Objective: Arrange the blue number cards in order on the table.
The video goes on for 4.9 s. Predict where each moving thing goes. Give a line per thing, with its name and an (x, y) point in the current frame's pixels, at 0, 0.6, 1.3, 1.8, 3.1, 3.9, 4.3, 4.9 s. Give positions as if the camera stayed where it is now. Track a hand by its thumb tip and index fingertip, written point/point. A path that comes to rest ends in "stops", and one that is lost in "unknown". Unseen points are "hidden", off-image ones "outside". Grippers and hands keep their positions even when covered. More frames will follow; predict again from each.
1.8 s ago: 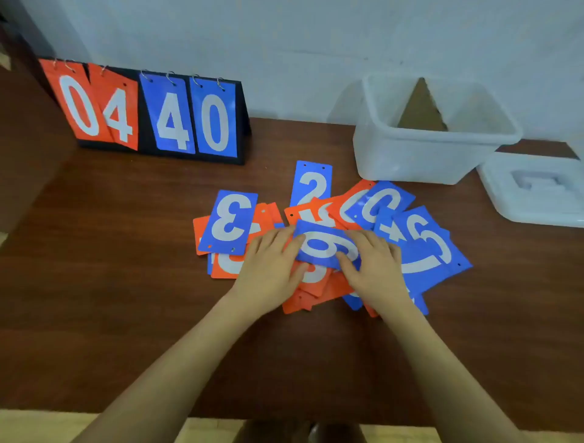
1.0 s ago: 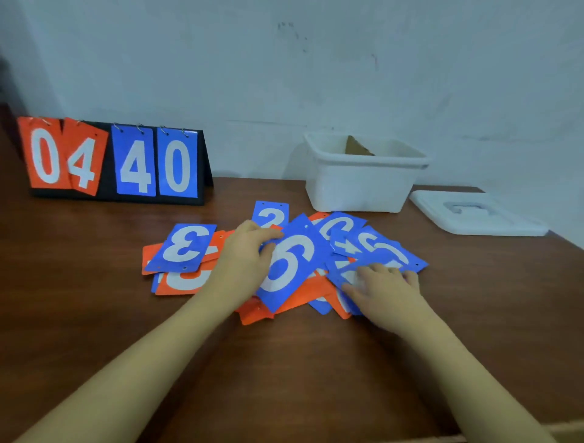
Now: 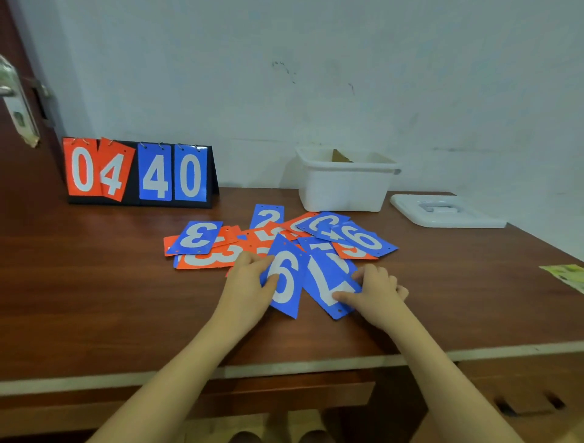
blue number 6 card: (282, 277) (351, 267) (407, 295) (420, 298) stops
blue number 7 card: (329, 282) (419, 279) (456, 308) (474, 298) (482, 305) stops
blue number 9 card: (362, 238) (362, 238) (362, 238) (362, 238) (381, 213) (254, 326) (291, 288) (506, 277)
blue number 4 card: (330, 235) (330, 235) (330, 235) (330, 235) (338, 221) (210, 313) (202, 308) (202, 308)
left hand: (276, 266)/(271, 242) (347, 270)/(340, 237) (453, 312)/(447, 288) (452, 292)/(442, 270) (338, 204)/(345, 192) (183, 310)/(175, 296) (272, 287)/(274, 261) (516, 291)/(509, 261)
right hand: (334, 290)/(351, 278) (446, 254)/(437, 241) (461, 302)/(452, 288) (483, 297)/(469, 279) (405, 212)/(406, 200) (261, 286)/(256, 268) (304, 269)/(327, 235) (544, 270)/(538, 248)

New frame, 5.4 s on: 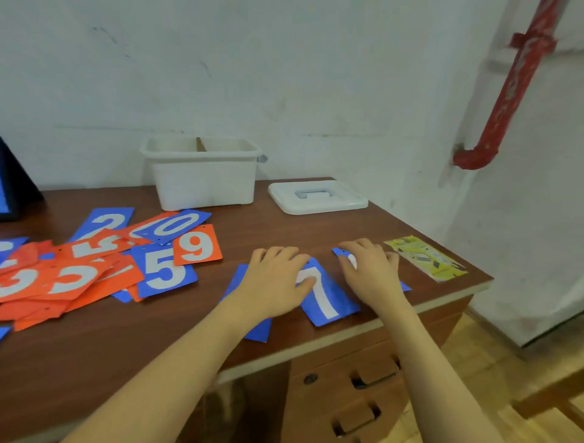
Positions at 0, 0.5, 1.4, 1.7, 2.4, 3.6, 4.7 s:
blue number 5 card: (164, 269) (158, 270) (88, 228) (77, 230) (65, 264) (45, 365) (58, 361)
blue number 0 card: (175, 225) (175, 225) (175, 225) (170, 221) (157, 262) (94, 320) outside
left hand: (314, 272)/(312, 247) (146, 281)/(147, 260) (61, 226)/(55, 202) (41, 221)/(46, 201) (38, 267)/(32, 238) outside outside
right hand: (343, 253)/(338, 243) (155, 276)/(201, 264) (132, 217)/(150, 208) (137, 237)/(147, 227) (140, 265)/(147, 246) (85, 287)/(83, 261) outside

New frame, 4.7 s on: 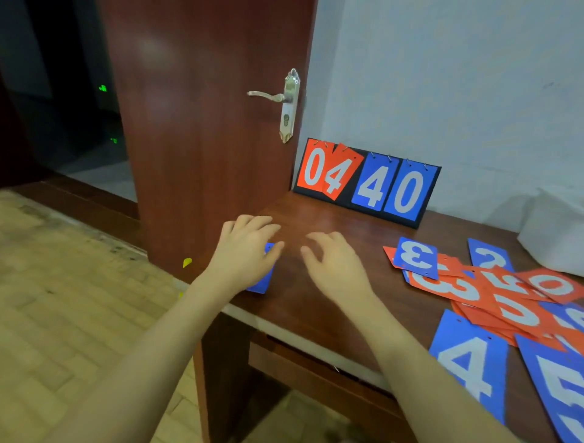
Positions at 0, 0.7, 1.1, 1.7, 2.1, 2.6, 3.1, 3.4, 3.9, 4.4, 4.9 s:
blue number 0 card: (568, 316) (568, 316) (568, 316) (562, 314) (559, 313) (571, 320) (579, 316) outside outside (510, 255) (339, 257)
blue number 3 card: (416, 257) (414, 266) (415, 266) (497, 271) (497, 288) (496, 301) (508, 298) (518, 267) (556, 246) (450, 245) (344, 292)
left hand: (284, 237)/(280, 219) (413, 267)/(412, 250) (417, 270)/(414, 259) (491, 259)/(507, 246) (512, 274)/(509, 255) (514, 303)/(494, 279) (527, 298)/(506, 274) (543, 269)/(531, 238) (573, 255)/(571, 230) (487, 254)/(470, 215) (323, 251)/(305, 222)
right hand: (304, 244)/(306, 230) (430, 273)/(439, 281) (419, 278)/(443, 271) (564, 263)/(558, 250) (565, 309)/(564, 297) (562, 320)/outside (579, 319)/outside outside outside (531, 259)/(555, 253) (358, 257)/(377, 247)

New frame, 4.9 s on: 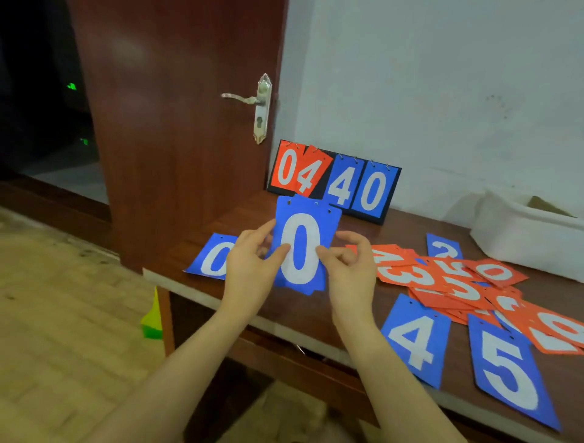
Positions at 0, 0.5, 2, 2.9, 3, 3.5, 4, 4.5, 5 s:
blue number 0 card: (301, 245) (237, 255) (227, 250) stops
blue number 3 card: (308, 279) (287, 254) (356, 308) stops
blue number 2 card: (443, 248) (443, 248) (443, 248) (451, 213) (457, 200) (502, 257) (467, 292) (482, 266) (349, 244)
blue number 8 card: (513, 321) (513, 321) (513, 321) (513, 321) (513, 321) (518, 318) (510, 320) (536, 293) (403, 244)
left hand: (286, 239)/(271, 213) (220, 241)/(219, 227) (434, 245)/(429, 244) (440, 210)/(448, 201) (449, 198)/(454, 190) (493, 249)/(494, 233) (471, 292)/(460, 268) (482, 272)/(481, 241) (345, 254)/(348, 221)
right hand: (318, 244)/(335, 235) (304, 246)/(316, 226) (457, 256)/(452, 257) (471, 239)/(469, 238) (481, 233)/(478, 235) (535, 320)/(525, 313) (519, 330)/(536, 318) (574, 298)/(578, 283) (431, 257)/(426, 242)

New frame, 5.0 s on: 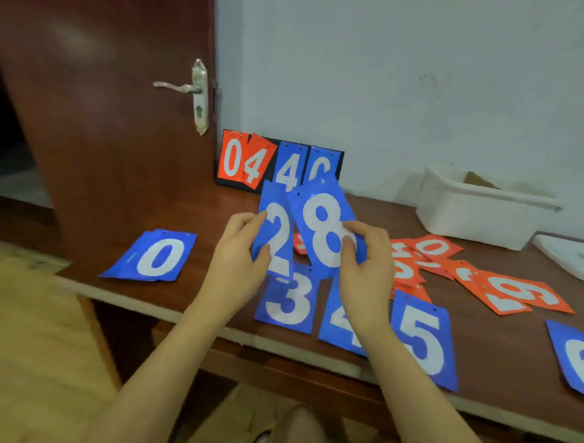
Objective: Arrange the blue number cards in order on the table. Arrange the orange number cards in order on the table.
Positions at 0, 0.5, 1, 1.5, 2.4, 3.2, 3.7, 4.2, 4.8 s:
blue number 2 card: (275, 231) (232, 276) (243, 272) stops
blue number 8 card: (326, 227) (277, 239) (337, 247) (495, 312) outside outside stops
blue number 1 card: hidden hidden hidden hidden hidden hidden hidden (341, 240) (366, 247)
left hand: (266, 242)/(267, 207) (219, 275)/(225, 261) (322, 237)/(300, 179) (503, 315)/(493, 273) outside outside (375, 256)/(373, 245) (341, 245)/(337, 236) (365, 241)/(358, 246)
right hand: (347, 237)/(342, 222) (282, 252)/(281, 231) (355, 264)/(356, 233) (539, 339)/(550, 304) outside outside (381, 261)/(369, 253) (362, 257)/(359, 242) (389, 264)/(394, 251)

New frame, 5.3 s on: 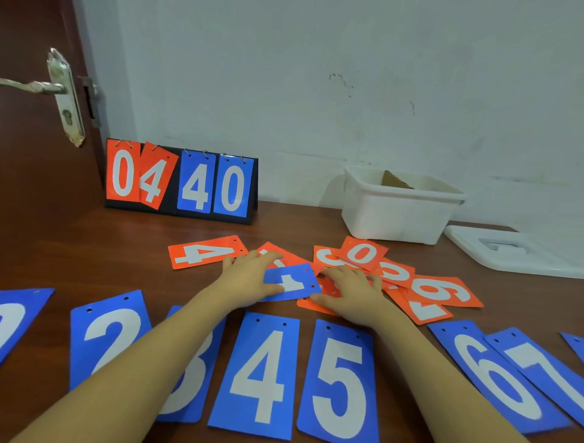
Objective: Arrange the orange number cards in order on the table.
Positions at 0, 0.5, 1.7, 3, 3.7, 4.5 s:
blue number 5 card: (339, 384) (339, 384) (339, 384) (339, 384) (383, 381) (399, 396)
blue number 1 card: (287, 282) (272, 282) (255, 246) (61, 342) stops
orange number 3 card: hidden (339, 279) (323, 246) (128, 310) (325, 322) (324, 288)
left hand: (285, 283)/(283, 252) (269, 269)/(272, 247) (242, 230)/(238, 211) (56, 346)/(78, 310) (322, 328)/(317, 283) (322, 297)/(312, 255)
right hand: (309, 291)/(316, 269) (321, 275)/(325, 259) (313, 237)/(304, 233) (159, 318)/(154, 304) (370, 390)/(362, 364) (344, 290)/(346, 265)

